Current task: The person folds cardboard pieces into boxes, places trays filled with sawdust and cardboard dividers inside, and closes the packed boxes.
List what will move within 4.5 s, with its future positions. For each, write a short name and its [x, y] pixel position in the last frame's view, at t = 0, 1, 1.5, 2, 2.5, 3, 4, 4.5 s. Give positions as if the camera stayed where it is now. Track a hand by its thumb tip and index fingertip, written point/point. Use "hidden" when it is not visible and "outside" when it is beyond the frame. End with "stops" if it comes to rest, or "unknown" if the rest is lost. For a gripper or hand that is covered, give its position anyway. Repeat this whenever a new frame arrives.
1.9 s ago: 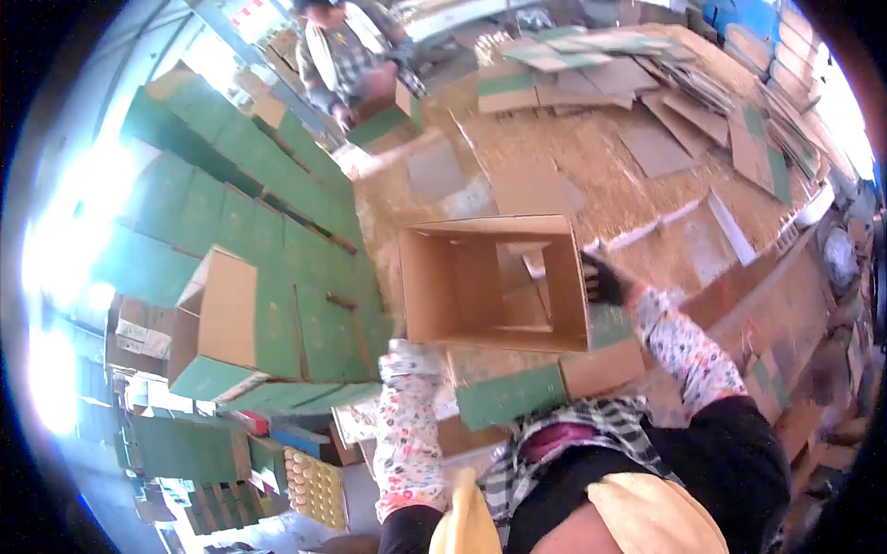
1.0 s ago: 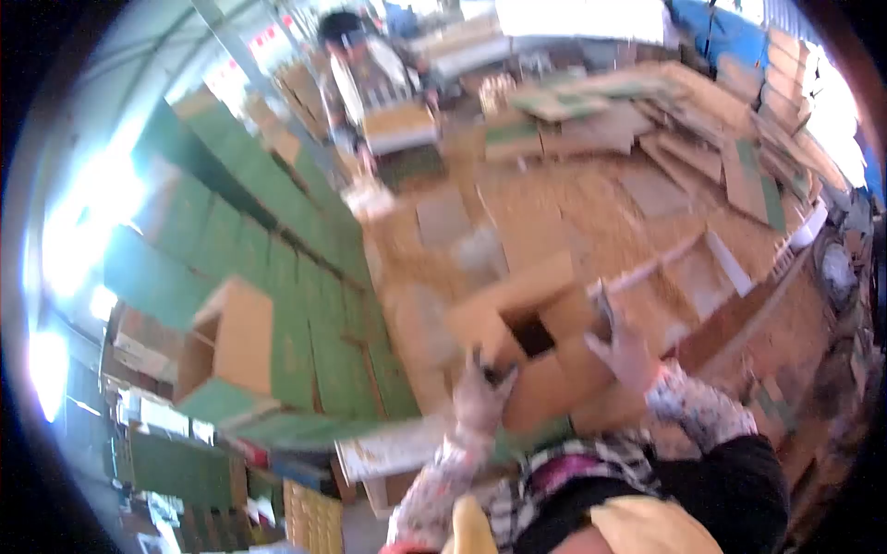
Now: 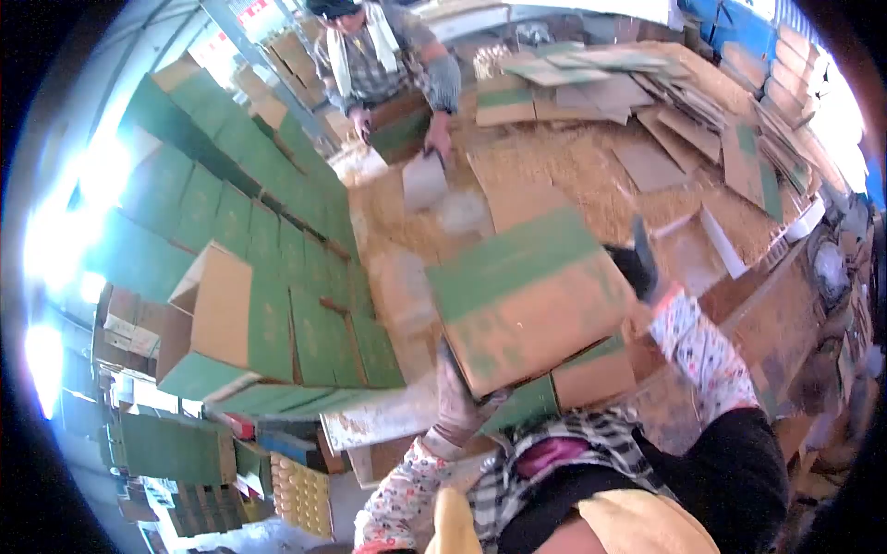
green and brown cardboard box: [529, 298] [501, 340] [501, 329] [505, 332] [524, 327] stops
white tray of sawdust: [599, 201] [615, 181] [598, 209] [510, 321] [521, 328] stops
brown cardboard divider sheet: [524, 205] [524, 205] [524, 205] [524, 205] [531, 215] [573, 176] [561, 170] [557, 168]
cardboard divider sheet: [649, 165] [649, 165] [649, 165] [649, 165] [649, 165] [649, 165] [555, 136] [493, 314]
left hand: [488, 379]/[465, 348] [445, 323]/[423, 308] [431, 312]/[439, 300] [447, 308]/[443, 299] [460, 309]/[446, 294] [453, 309]/[440, 304] [451, 299]/[444, 294] [468, 332]/[474, 322]
right hand: [605, 251]/[599, 233] [627, 215]/[639, 217] [656, 222]/[641, 215] [548, 305]/[553, 278] [567, 205]/[572, 199] [554, 172]/[559, 152] [588, 212]/[583, 197] [508, 329]/[506, 300]

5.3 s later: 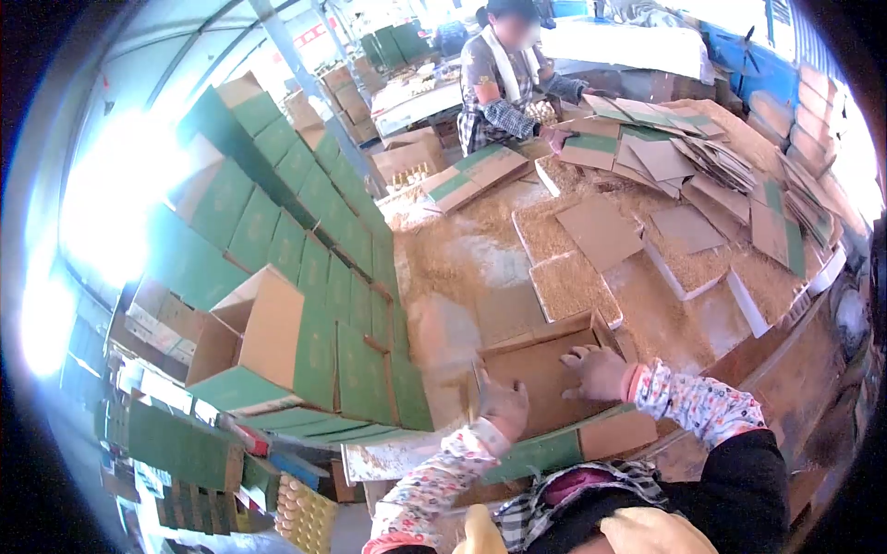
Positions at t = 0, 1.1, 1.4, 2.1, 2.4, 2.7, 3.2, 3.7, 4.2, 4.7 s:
green and brown cardboard box: [547, 377] [378, 269] [226, 328] stops
green and brown cardboard box: [579, 440] [579, 440] [579, 440] [557, 405] [556, 378] [530, 371] [552, 381] [545, 397] [519, 407] [508, 408]
left hand: [517, 408]/[516, 388] [210, 416]/[178, 439] [230, 417]/[226, 415] [495, 415]/[465, 427] [449, 391]/[444, 388] [419, 365]/[426, 371] [526, 428]/[488, 390] [494, 404]/[489, 392] [487, 395]/[469, 370] [463, 391]/[433, 373]
right hand: [566, 398]/[564, 358] [490, 328]/[484, 304] [283, 271]/[259, 292] [640, 375]/[639, 366] [665, 307]/[657, 296] [639, 301]/[637, 282] [589, 348]/[585, 327] [600, 383]/[600, 351] [580, 341]/[573, 352] [588, 306]/[586, 310]

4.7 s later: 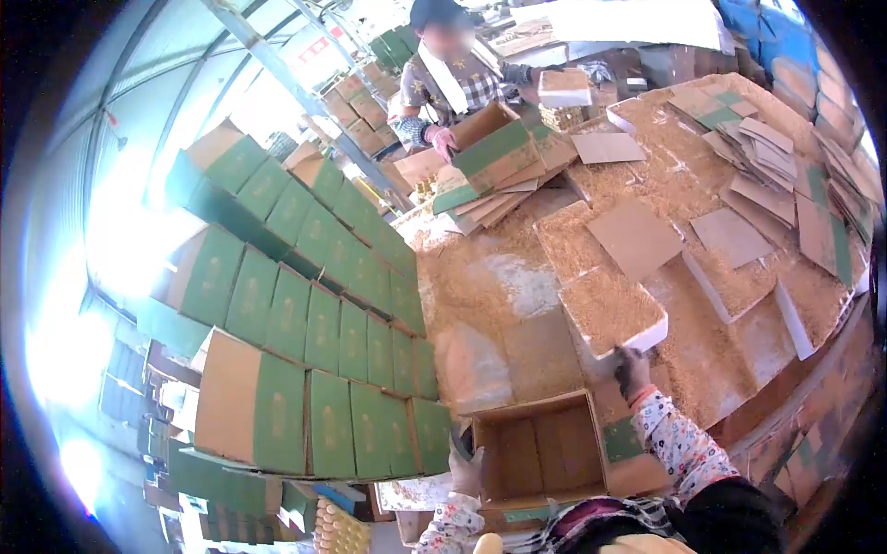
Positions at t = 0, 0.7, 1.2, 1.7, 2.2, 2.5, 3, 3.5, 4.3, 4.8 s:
green and brown cardboard box: [534, 454] [597, 422] [634, 423] [618, 425] [619, 415] [619, 415] [619, 415] [586, 410] [198, 375] [198, 375]
green and brown cardboard box: [631, 457] [631, 457] [631, 457] [631, 457] [631, 457] [631, 457] [631, 457] [631, 457] [631, 457] [617, 431]
white tray of sawdust: [613, 312] [637, 353] [621, 422] [618, 421] [618, 421] hidden hidden hidden hidden hidden
brown cardboard divider sheet: [543, 353] [543, 353] [537, 355] [544, 306] [534, 354] [613, 407] [621, 416] hidden hidden hidden
left hand: [483, 446]/[452, 427] [519, 405]/[510, 385] [519, 380]/[511, 380] [520, 341]/[510, 338] [556, 377]/[549, 366] [623, 473]/[625, 460] [570, 426]/[566, 411] [498, 440]/[506, 429] [219, 468]/[214, 461] [540, 452]/[515, 451]
right hand: [622, 346]/[619, 350] [713, 346]/[695, 344] [671, 422]/[673, 404] [663, 421]/[676, 393] [689, 427]/[706, 387] [634, 444]/[631, 408] [694, 367]/[687, 346] [655, 392]/[657, 362] [384, 476]/[384, 443] [688, 408]/[692, 397]

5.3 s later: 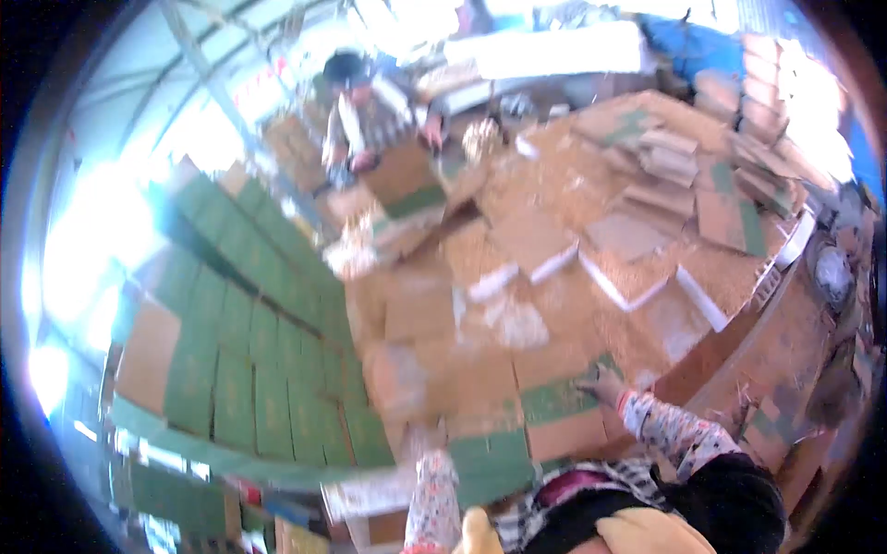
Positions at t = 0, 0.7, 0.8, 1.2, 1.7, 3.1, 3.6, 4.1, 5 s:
green and brown cardboard box: [516, 409] [525, 387] [533, 394] [555, 357] [565, 377] [543, 362] [530, 368] [544, 375] [546, 375]
white tray of sawdust: [631, 270] [631, 270] [631, 270] [631, 270] [631, 270] [624, 263] [592, 290] [540, 368] [552, 369]
grey cardboard divider sheet: [626, 235] [626, 235] [626, 235] [626, 235] [626, 235] [626, 235] [626, 235] [626, 235] [544, 299]
left hand: [454, 421]/[426, 420] [439, 426]/[425, 416] [415, 394]/[402, 385] [444, 369]/[449, 372] [530, 393]/[497, 374] [476, 378]/[462, 360] [464, 360]/[461, 354] [481, 367]/[468, 351] [476, 367]/[464, 367]
right hand: [576, 380]/[581, 371] [624, 312]/[617, 308] [619, 301]/[617, 294] [598, 298]/[610, 277] [588, 322]/[575, 305] [630, 279]/[648, 278] [648, 291]/[636, 290] [575, 362]/[580, 342] [559, 314]/[559, 312]

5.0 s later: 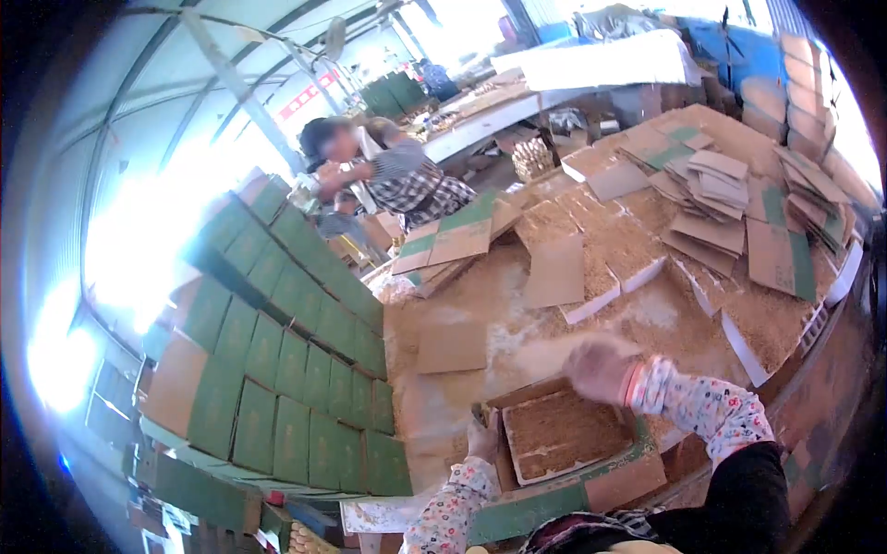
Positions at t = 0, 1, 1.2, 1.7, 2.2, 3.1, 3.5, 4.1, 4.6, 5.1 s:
green and brown cardboard box: [561, 436] [548, 432] [548, 432] [548, 432] [548, 432] [546, 444] [435, 393] [168, 395] [180, 397] hidden
grey cardboard divider sheet: [568, 357] [557, 428] [552, 435] [529, 464] [639, 328] [631, 352] stops
left hand: [496, 414]/[486, 412] [551, 456]/[556, 437] [534, 429]/[521, 405] [512, 414]/[507, 401] [569, 445]/[568, 421] [508, 451]/[514, 450] [304, 477]/[288, 471] [169, 442]/[164, 438] [193, 466]/[188, 459] [356, 518]/[358, 517]
right hand: [581, 377]/[582, 373] [579, 407]/[589, 389] [566, 431]/[575, 413] [559, 475]/[549, 461] [660, 331]/[672, 302] [595, 414]/[591, 397] [517, 402]/[518, 379] [169, 353]/[169, 341] [216, 390]/[209, 373] [374, 495]/[391, 488]

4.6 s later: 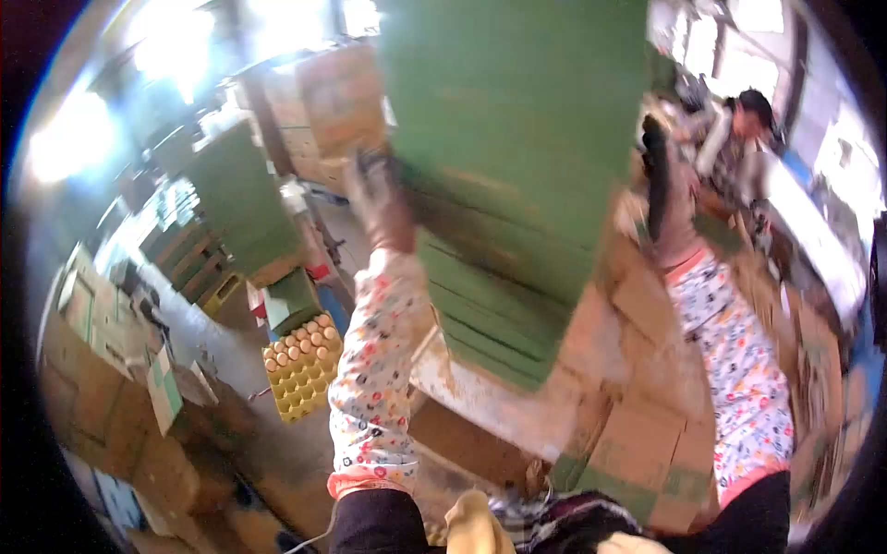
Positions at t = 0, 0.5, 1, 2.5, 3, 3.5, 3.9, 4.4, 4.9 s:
green and brown cardboard box: [649, 464] [649, 464] [649, 464] [753, 455] [763, 467] [753, 475] [766, 464] [730, 471] [735, 473]
stack of green cardboard boxes: [506, 256] [436, 251] [479, 255] [527, 237] stops
left hand: [377, 175]/[371, 159] [460, 385]/[451, 381] [440, 370]/[437, 366] [752, 394]/[737, 390] [746, 490]/[735, 477] [730, 455]/[713, 427] [703, 485]/[717, 468] [720, 435]/[723, 424] [730, 431]/[730, 424]
right hand: [644, 166]/[643, 141] [521, 381]/[526, 381] [548, 365]/[551, 362] [800, 460]/[798, 454] [783, 437]/[787, 431] [775, 471]/[776, 451] [789, 459]/[780, 450] [774, 512]/[767, 519] [782, 514]/[777, 508]

